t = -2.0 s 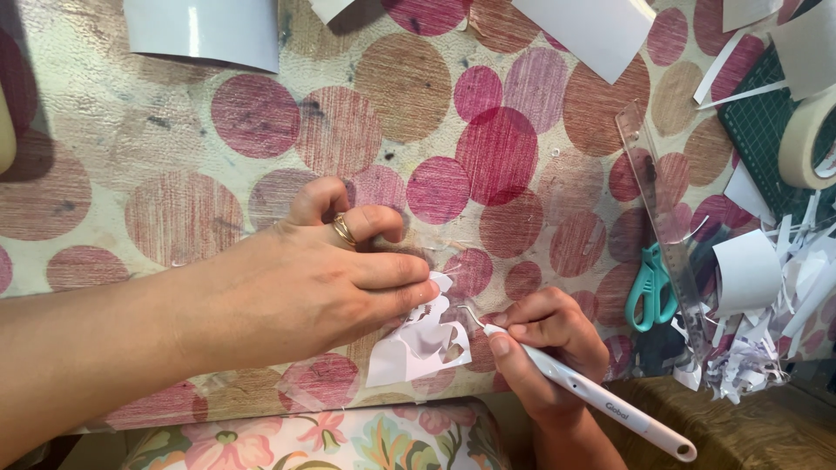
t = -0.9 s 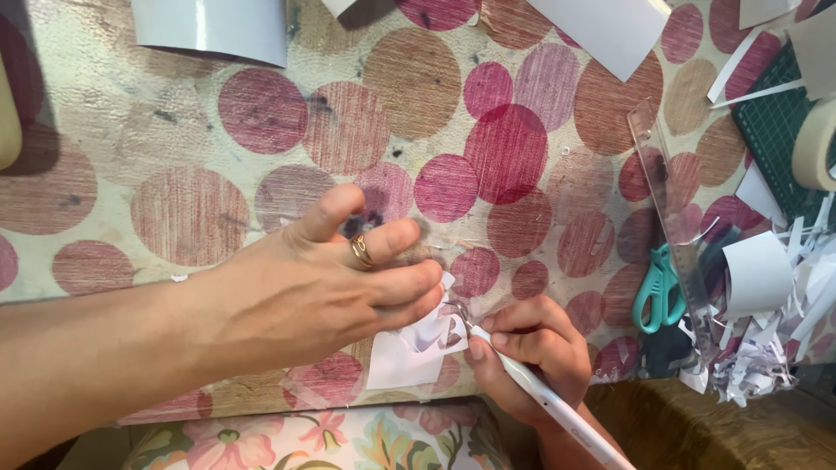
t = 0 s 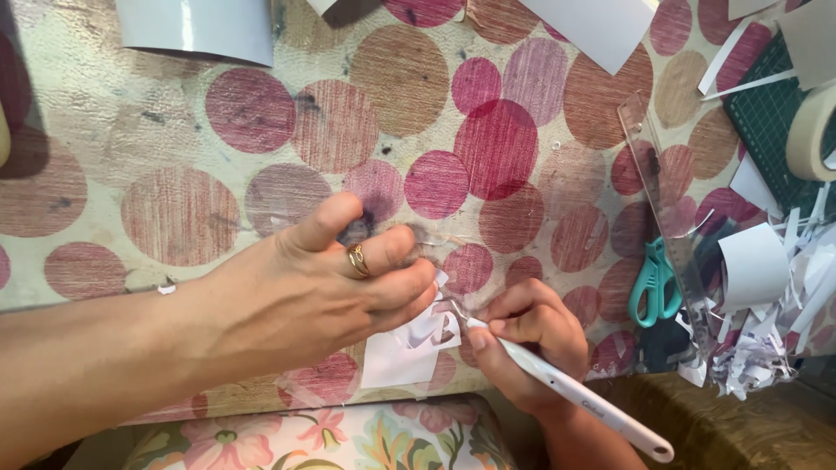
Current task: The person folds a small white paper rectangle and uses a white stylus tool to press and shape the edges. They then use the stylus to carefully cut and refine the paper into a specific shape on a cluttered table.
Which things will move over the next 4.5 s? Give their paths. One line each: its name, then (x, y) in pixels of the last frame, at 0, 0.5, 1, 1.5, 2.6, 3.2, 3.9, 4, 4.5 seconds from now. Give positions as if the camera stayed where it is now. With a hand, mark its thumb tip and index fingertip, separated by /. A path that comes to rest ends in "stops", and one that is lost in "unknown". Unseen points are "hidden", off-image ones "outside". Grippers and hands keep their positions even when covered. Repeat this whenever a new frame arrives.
white hook-tipped stylus tool: (563, 385) (547, 397) (543, 402) (556, 394) (513, 405) (560, 380) (551, 389) stops
left hand: (352, 294)/(426, 289) (358, 291)/(426, 288) (346, 285)/(424, 292) (320, 278)/(425, 296) (369, 317)/(428, 287) (373, 313)/(426, 288) (377, 316)/(425, 289) stops
right hand: (474, 330)/(505, 339) (466, 338)/(497, 347) (464, 336)/(496, 350) (467, 332)/(499, 342) (454, 342)/(482, 356) (474, 328)/(501, 337) (466, 333)/(496, 343) stops

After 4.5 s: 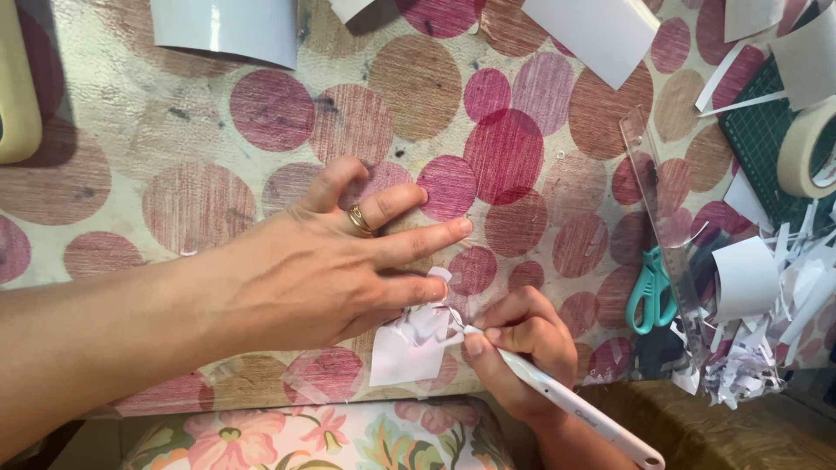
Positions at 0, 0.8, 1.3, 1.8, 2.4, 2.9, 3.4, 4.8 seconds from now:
white hook-tipped stylus tool: (556, 393) (557, 391) (568, 387) (580, 388) (574, 418) (436, 416) (416, 435) (434, 447)
small white cut paper piece: (414, 341) (414, 341) (413, 341) (411, 347) (411, 356) (394, 356) (386, 362) (420, 350)
right hand: (471, 337)/(501, 348) (473, 336)/(503, 347) (478, 341)/(507, 350) (492, 351)/(519, 361) (509, 363)/(523, 384) (388, 365)/(414, 332) (406, 348)/(398, 324) (422, 382)/(429, 374)

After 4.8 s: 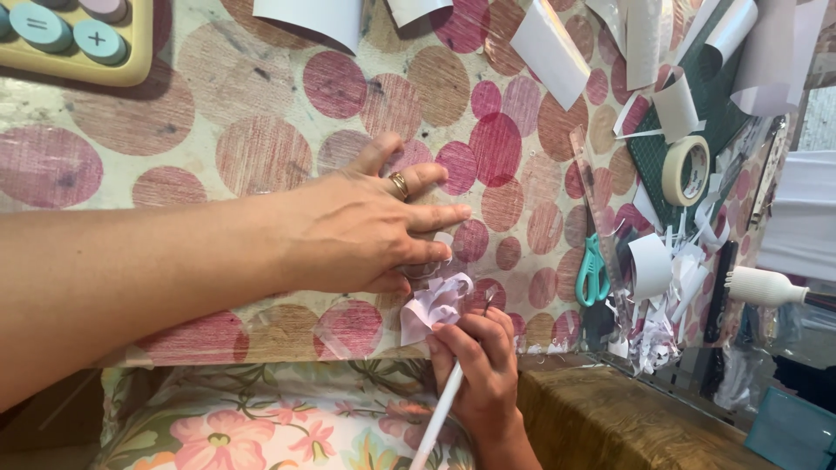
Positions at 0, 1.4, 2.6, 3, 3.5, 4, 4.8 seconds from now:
white hook-tipped stylus tool: (449, 390) (540, 416) (513, 386) (507, 382) (514, 380) (509, 379) (506, 379)
left hand: (400, 289)/(439, 254) (406, 283)/(446, 254) (413, 290)/(442, 249) (408, 292)/(447, 248) (415, 296)/(450, 252) (417, 300)/(455, 270) (437, 293)/(415, 279)
right hand: (434, 337)/(440, 328) (523, 368)/(523, 333) (458, 328)/(472, 340) (452, 323)/(467, 334) stops

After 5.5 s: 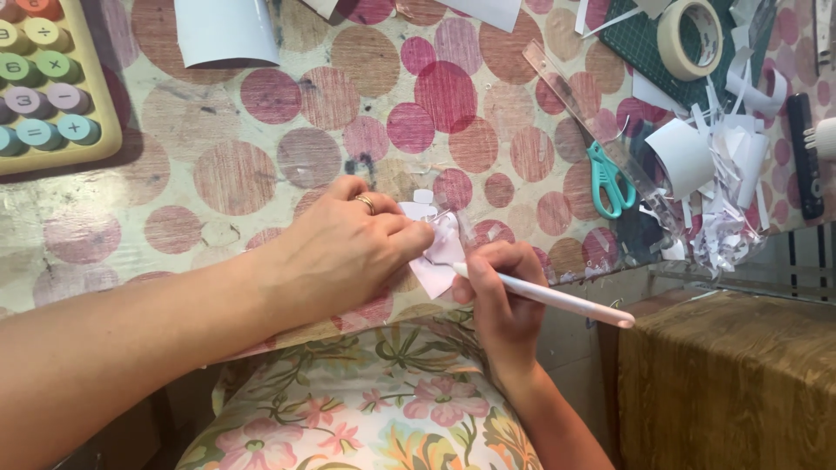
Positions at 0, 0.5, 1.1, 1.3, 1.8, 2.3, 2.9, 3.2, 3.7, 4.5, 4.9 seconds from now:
white hook-tipped stylus tool: (536, 292) (606, 316) (470, 287) (475, 297) (489, 293) (481, 288) (493, 287) (497, 290) (498, 292) (492, 237) (583, 278)
left hand: (398, 248)/(402, 249) (399, 250)/(403, 260) (411, 290)/(395, 257) (402, 252)/(396, 245) (383, 231)/(415, 228) (358, 217)/(362, 199) (359, 172)/(373, 198) (360, 171)/(370, 194) (378, 228)/(385, 238) (402, 248)/(429, 234) (396, 251)/(434, 231)
right hand: (476, 257)/(483, 271) (551, 260)/(567, 238) (448, 258)/(436, 241) (451, 265)/(439, 253) (467, 269)/(454, 263) (462, 263)/(444, 250) (469, 266)/(455, 257) (477, 269)/(461, 259) (479, 273)/(463, 264) (465, 210)/(477, 189) (567, 255)/(559, 230)

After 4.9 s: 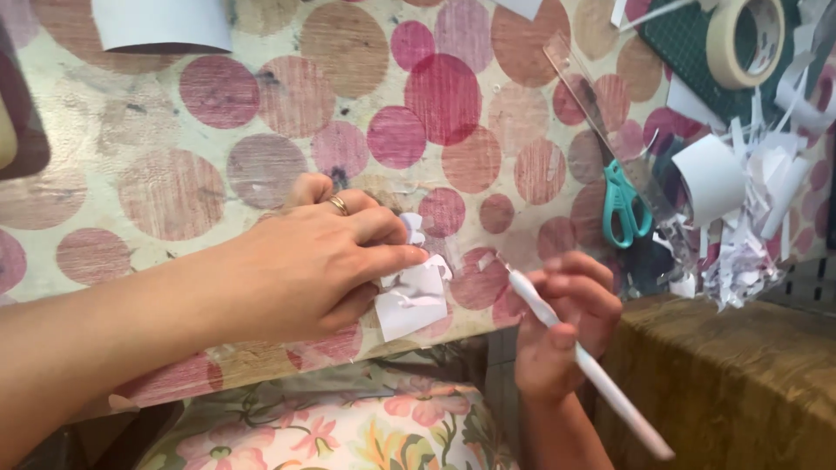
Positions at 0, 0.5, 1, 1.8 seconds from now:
white hook-tipped stylus tool: (581, 358) (577, 338) (573, 338) (543, 333)
left hand: (371, 287)/(417, 264) (388, 310)/(419, 259) (416, 264)/(416, 258) (413, 263)/(393, 268)
right hand: (566, 332)/(561, 288) (537, 301)/(510, 292) (486, 303)/(503, 299) (461, 294)/(475, 294)

